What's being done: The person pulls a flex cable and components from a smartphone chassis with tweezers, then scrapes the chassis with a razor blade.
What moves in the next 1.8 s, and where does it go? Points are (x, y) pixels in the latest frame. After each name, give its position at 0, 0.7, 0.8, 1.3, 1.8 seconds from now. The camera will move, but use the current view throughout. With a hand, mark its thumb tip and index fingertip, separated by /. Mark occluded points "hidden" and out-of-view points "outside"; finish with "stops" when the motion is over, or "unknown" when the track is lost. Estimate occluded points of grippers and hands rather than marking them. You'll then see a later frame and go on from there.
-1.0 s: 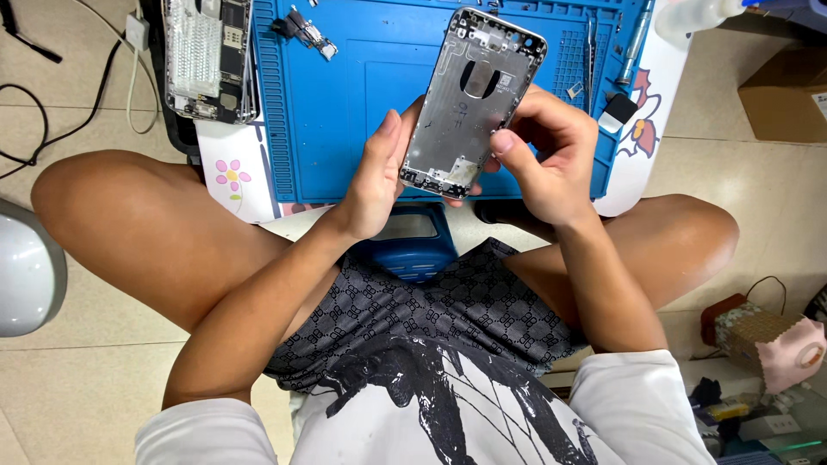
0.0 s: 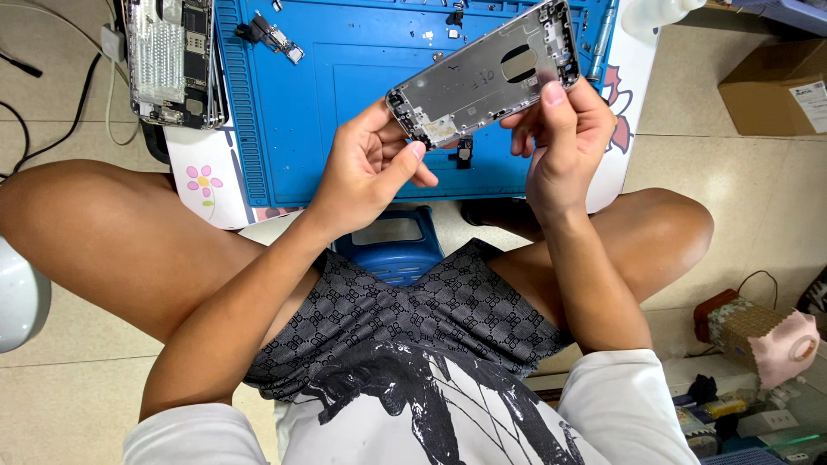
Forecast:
empty silver smartphone chassis: (483, 78) (476, 95) (477, 98) (462, 100) (454, 95)
left hand: (423, 147)/(435, 105) (405, 133)/(422, 116) (403, 133)/(418, 118) (402, 138)/(415, 122) (406, 140)/(413, 119)
right hand: (548, 89)/(528, 106) (530, 108)/(536, 133) (529, 109)/(536, 137) (516, 105)/(518, 133) (510, 98)/(506, 122)

